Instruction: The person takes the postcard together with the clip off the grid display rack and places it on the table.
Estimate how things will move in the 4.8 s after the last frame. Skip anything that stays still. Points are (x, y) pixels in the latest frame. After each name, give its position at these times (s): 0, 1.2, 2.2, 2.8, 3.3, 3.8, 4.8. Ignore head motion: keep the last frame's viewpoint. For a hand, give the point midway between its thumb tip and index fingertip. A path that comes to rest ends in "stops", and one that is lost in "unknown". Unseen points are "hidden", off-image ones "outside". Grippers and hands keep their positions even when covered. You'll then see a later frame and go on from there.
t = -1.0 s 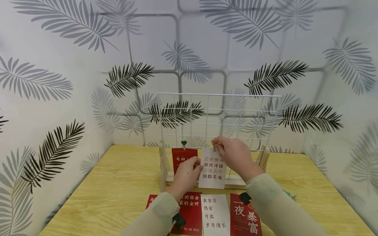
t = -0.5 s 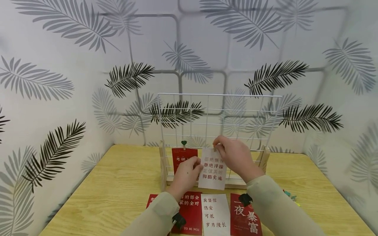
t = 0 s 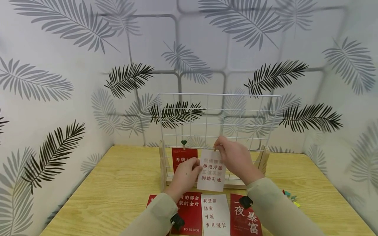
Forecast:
white postcard with red and grey text: (212, 170) (195, 171) (159, 170) (138, 170) (139, 168) (148, 172) (151, 178)
wooden clip with orange decoration: (215, 148) (231, 152) (249, 161) (262, 165) (288, 174) (304, 192) (305, 206)
left hand: (203, 162) (187, 163) (153, 164) (134, 165) (136, 162) (145, 165) (147, 169)
right hand: (215, 145) (230, 148) (245, 155) (257, 158) (281, 164) (293, 183) (295, 193)

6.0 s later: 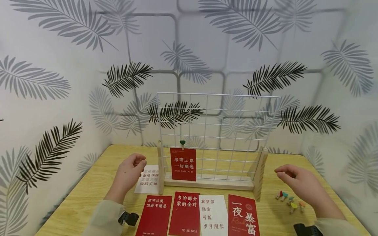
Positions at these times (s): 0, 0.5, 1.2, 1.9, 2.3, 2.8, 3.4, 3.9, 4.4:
left hand: (150, 156) (154, 155) (171, 158) (175, 158) (176, 157) (177, 155) (175, 153) stops
right hand: (268, 168) (246, 165) (219, 157) (195, 148) (186, 143) stops

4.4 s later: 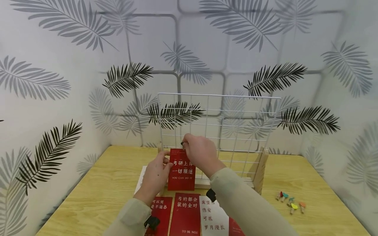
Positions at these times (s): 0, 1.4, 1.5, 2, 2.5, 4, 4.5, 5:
red 'You can do it' postcard: (182, 170) (172, 170) (170, 170) (155, 170) (141, 173) (116, 195) (115, 199) (115, 202)
wooden clip with green heart: (182, 145) (208, 156) (213, 157) (239, 166) (262, 173) (310, 211) (309, 211) (311, 213)
left hand: (175, 153) (166, 154) (164, 154) (151, 154) (138, 157) (117, 178) (117, 183) (117, 183)
right hand: (185, 142) (208, 153) (213, 154) (238, 161) (256, 168) (301, 202) (301, 203) (300, 200)

